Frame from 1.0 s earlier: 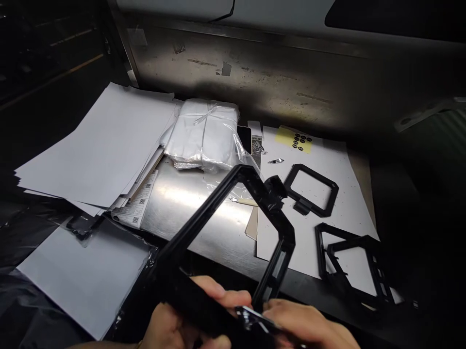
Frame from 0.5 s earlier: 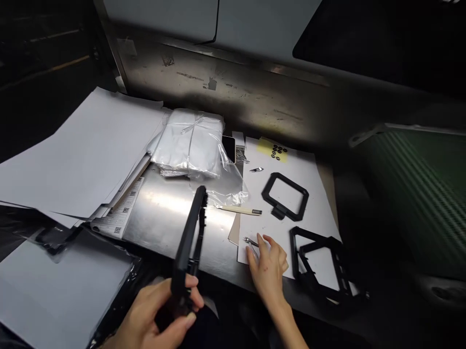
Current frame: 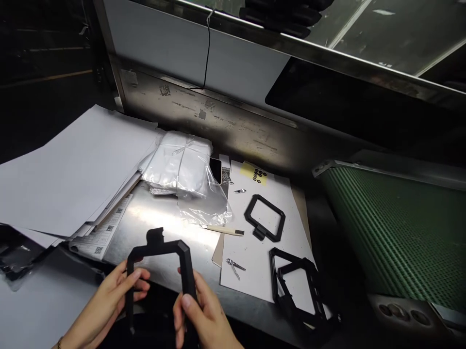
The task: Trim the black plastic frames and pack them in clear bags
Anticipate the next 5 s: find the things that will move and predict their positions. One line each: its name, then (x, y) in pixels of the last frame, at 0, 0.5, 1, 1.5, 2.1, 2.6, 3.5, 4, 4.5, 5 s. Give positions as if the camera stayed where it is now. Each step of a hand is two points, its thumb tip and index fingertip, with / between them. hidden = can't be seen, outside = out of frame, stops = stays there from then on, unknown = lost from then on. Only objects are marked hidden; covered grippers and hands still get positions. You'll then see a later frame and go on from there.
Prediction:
black plastic frame: (159, 286) (122, 298) (139, 295) outside outside outside outside outside outside outside
clear plastic bag: (206, 206) (202, 196) (155, 295) (107, 311) outside outside outside outside outside outside
left hand: (141, 269)/(142, 263) (116, 283)/(117, 285) (142, 253)/(141, 260) (80, 289)/(72, 301) outside outside outside outside outside outside
right hand: (188, 284)/(176, 271) (197, 207)/(197, 203) (143, 249)/(147, 257) (147, 269)/(159, 282) outside outside outside outside outside outside

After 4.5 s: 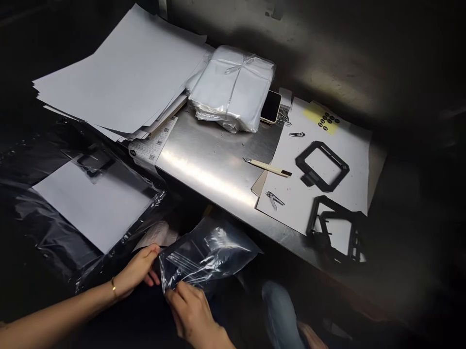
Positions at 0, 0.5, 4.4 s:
black plastic frame: (157, 296) (186, 296) hidden
black plastic frame: (322, 166) (322, 166) (220, 191)
clear plastic bag: (208, 254) (218, 262) hidden
left hand: (166, 248)/(168, 259) (176, 261)/(181, 259) (251, 222)/(244, 205)
right hand: (173, 298)/(166, 297) (206, 310)/(200, 300) (281, 215)/(263, 208)

